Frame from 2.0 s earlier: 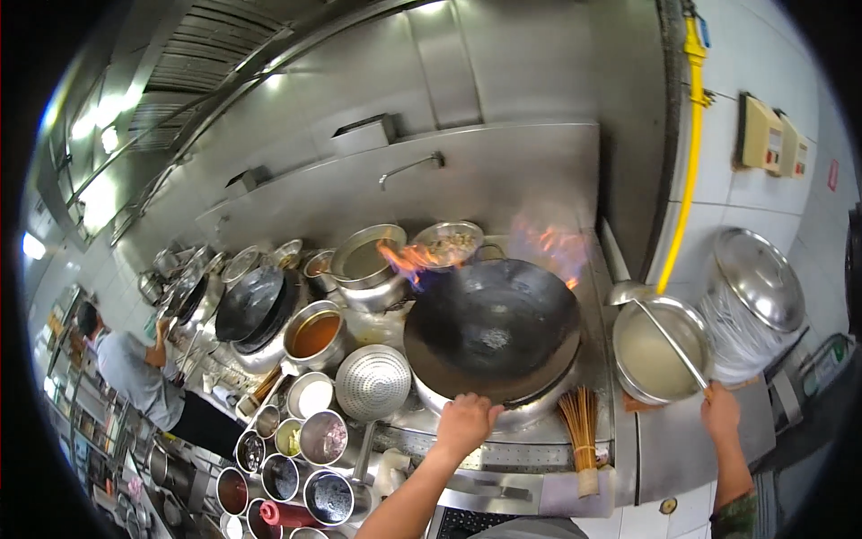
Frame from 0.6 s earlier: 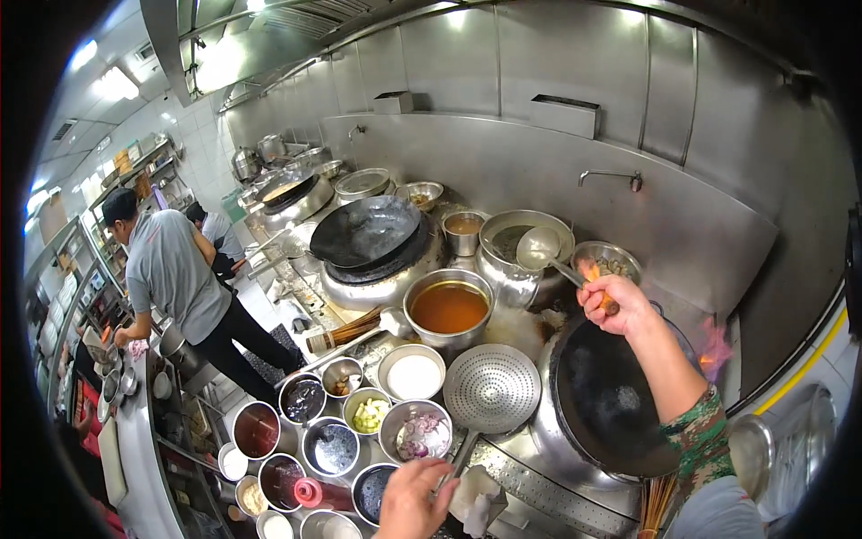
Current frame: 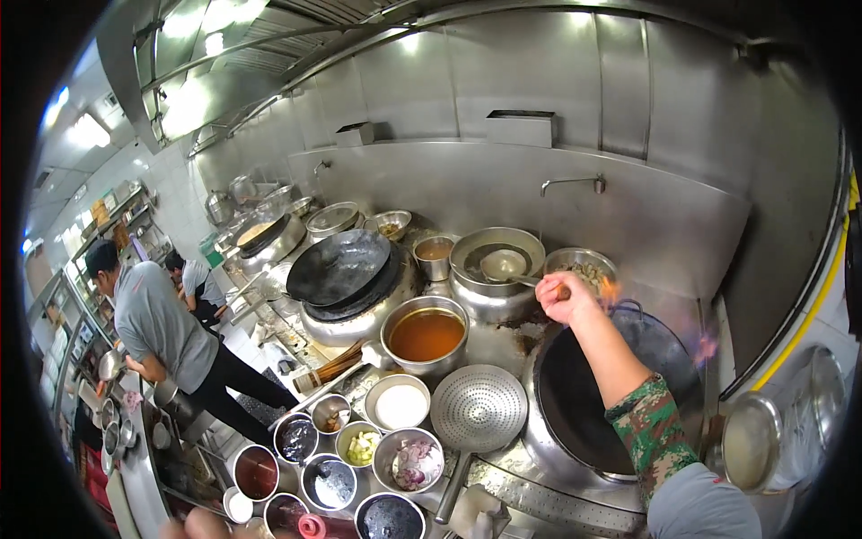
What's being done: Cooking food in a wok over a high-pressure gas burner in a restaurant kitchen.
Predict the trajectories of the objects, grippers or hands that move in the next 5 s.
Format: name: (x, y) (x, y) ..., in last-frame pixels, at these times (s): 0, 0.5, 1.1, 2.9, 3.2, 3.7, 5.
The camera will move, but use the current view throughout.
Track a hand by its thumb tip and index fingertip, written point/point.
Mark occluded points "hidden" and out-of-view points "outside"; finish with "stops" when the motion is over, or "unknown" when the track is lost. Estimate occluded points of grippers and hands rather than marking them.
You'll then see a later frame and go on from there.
long steel ladle with wooden handle: (523, 276) (624, 266) (554, 261) (601, 270) (530, 277) (576, 288) (747, 432)
grey wiping cloth: (478, 516) (478, 516) (478, 516) (478, 516) (479, 514) (481, 511) outside
right hand: (547, 275)/(553, 279) (636, 275)/(643, 280) (563, 302)/(565, 303) (643, 329)/(640, 316) (543, 311)/(544, 314) (623, 305)/(617, 309) (756, 504)/(764, 482)

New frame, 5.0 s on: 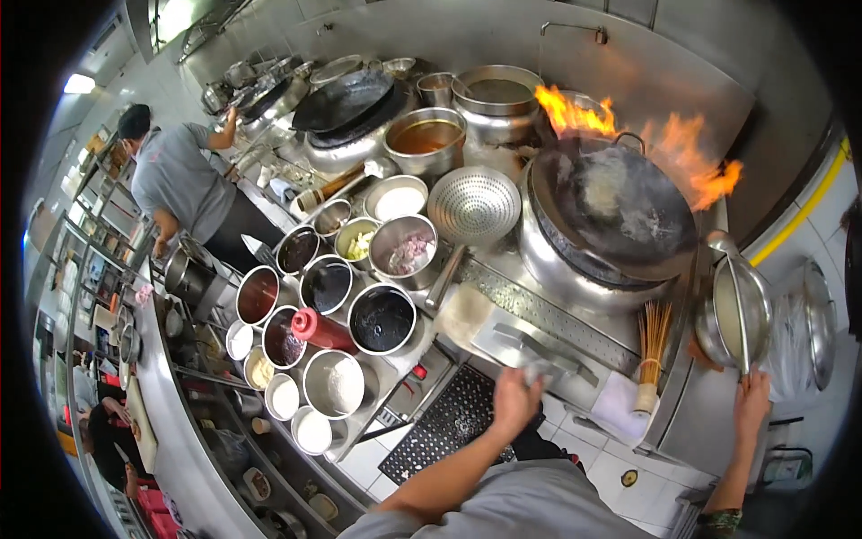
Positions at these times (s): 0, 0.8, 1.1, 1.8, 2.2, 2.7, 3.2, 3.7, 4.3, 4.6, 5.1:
large black wok: (613, 209) (613, 209) (613, 209) (615, 204) (618, 202) (611, 200) (617, 201) (610, 200) (587, 101) (606, 141) (612, 205)
bamboo wok brush: (652, 353) (715, 261) (620, 200) (603, 179) (649, 193) (618, 228) (665, 244) (732, 257) (646, 346) (650, 354) (650, 354)
grey wiping cloth: (536, 367) (473, 311) (479, 306) (464, 320) stops
left hand: (539, 379)/(532, 372) (495, 317)/(481, 307) (505, 317)/(484, 307) (623, 289)/(613, 280) (621, 285)/(610, 280) (605, 280)/(596, 276) (597, 278)/(586, 272) (593, 279)/(572, 271) (582, 84)/(553, 95) (630, 186)/(606, 185) (631, 294)/(625, 276)
right hand: (744, 390)/(753, 366) (726, 340)/(729, 306) (642, 218)/(652, 217) (630, 214)/(631, 207) (669, 224)/(670, 224) (643, 243)/(650, 239) (694, 256)/(691, 246) (744, 321)/(751, 300) (653, 391)/(663, 374) (614, 402)/(616, 382) (531, 419)/(526, 402)

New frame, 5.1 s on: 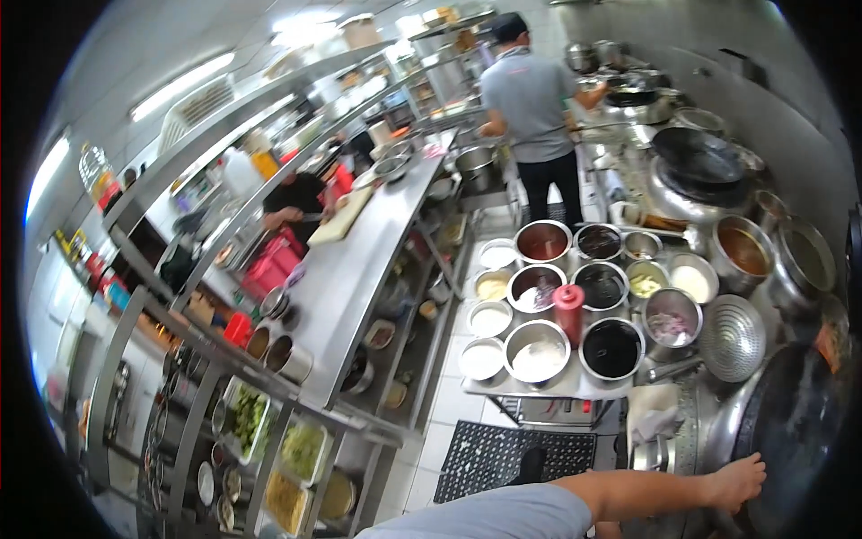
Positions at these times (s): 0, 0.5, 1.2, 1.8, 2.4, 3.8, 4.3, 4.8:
left hand: (733, 514)/(746, 498) (435, 494)/(432, 476) (369, 487)/(366, 479) (379, 396)/(380, 388) (397, 372)/(402, 367) (458, 299)/(462, 301) (459, 295)/(463, 297) (482, 303)/(486, 306)
right hand: (584, 516)/(598, 504) (591, 506)/(621, 494) (538, 482)/(552, 468) (399, 389)/(408, 374) (397, 362)/(414, 351) (508, 251)/(520, 257) (481, 248)/(485, 245) (489, 300)/(495, 296)

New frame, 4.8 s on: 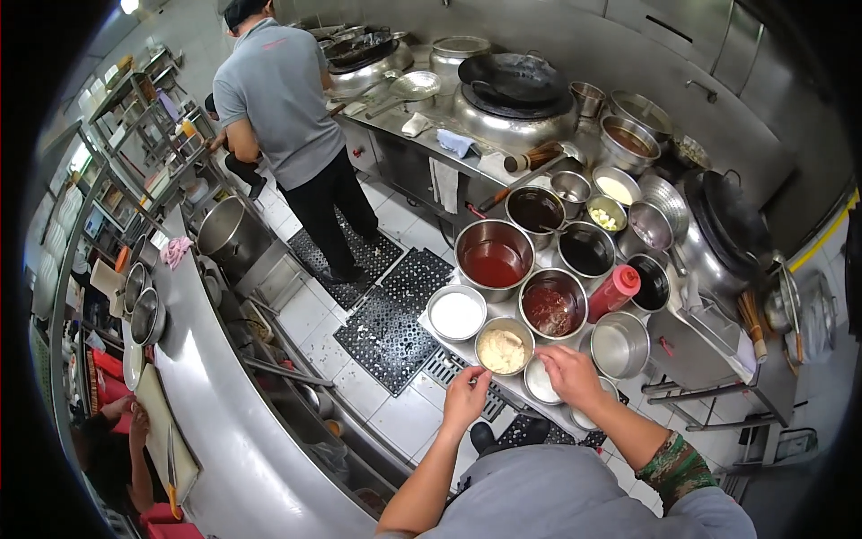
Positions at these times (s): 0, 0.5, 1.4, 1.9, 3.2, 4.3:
steel bowl of chopped red onion: (649, 226) (649, 226) (649, 226) (649, 226) (649, 226) (669, 212)
small metal seasoning spoon: (531, 353) (528, 343) (526, 350) (549, 351) hidden hidden
left hand: (487, 374)/(482, 371) (491, 371)/(484, 371) (486, 376)/(479, 371) (504, 369)/(503, 351) (721, 417)/(724, 404) (689, 326)/(685, 313)
right hand: (543, 360)/(539, 351) (540, 357)/(535, 346) (547, 361)/(544, 355) (570, 352)/(563, 351) (695, 400)/(692, 394) (681, 220)/(679, 221)

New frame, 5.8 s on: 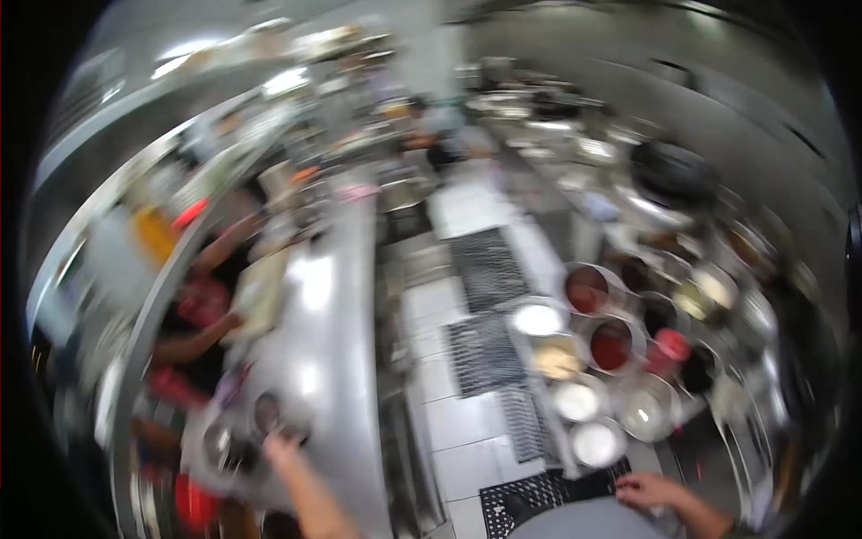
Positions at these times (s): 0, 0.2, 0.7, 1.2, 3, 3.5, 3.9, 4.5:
bamboo wok brush: (781, 463) (781, 463) (781, 463) (781, 463) (730, 353) (768, 408) (764, 423) (793, 465)
steel bowl of chopped red onion: (273, 415) (251, 391) stops
left hand: (260, 450)/(256, 445) (282, 392)/(278, 384) (581, 439)/(586, 422) (689, 310)/(687, 302) (755, 286)/(753, 286) (730, 330)/(733, 324) (718, 363)/(725, 348) (731, 409)/(726, 403)
right hand: (612, 496)/(608, 488) (636, 504)/(637, 501) (692, 461)/(691, 456) (827, 415)/(827, 413) (743, 370)/(739, 366) (784, 422)/(779, 425) (774, 449)/(769, 443) unknown

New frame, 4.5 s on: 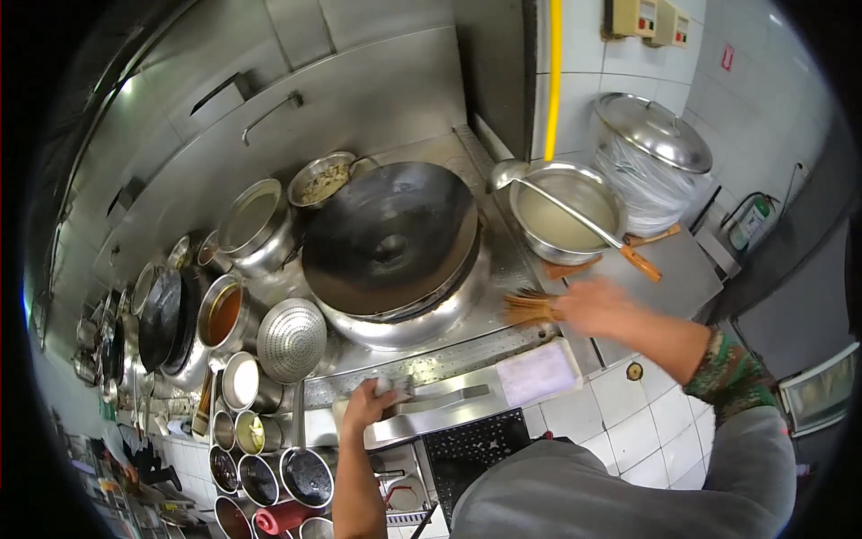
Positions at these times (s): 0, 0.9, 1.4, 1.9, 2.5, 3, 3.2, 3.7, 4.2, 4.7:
long steel ladle with wooden handle: (572, 213) (572, 213) (572, 213) (572, 213) (542, 189) (265, 197) (255, 217) (221, 191) (264, 199) (230, 218)
bamboo wok brush: (539, 309) (551, 325) (536, 310) (515, 299) (523, 308) hidden hidden hidden hidden hidden
grey wiping cloth: (388, 391) (361, 407) (350, 422) stops
left hand: (394, 395)/(387, 392) (366, 396)/(340, 388) (423, 305)/(410, 311) (432, 298)/(419, 305) (448, 501)/(436, 489) (420, 528)/(419, 524) (397, 537)/(398, 533) outside outside outside
right hand: (571, 319)/(570, 323) (578, 338)/(577, 333) (569, 341)/(567, 331) (528, 358)/(533, 317) (615, 259)/(614, 245) (285, 229)/(285, 219) (256, 233)/(257, 232) (223, 204)/(222, 206) (268, 214)/(269, 213) (225, 211)/(230, 207)

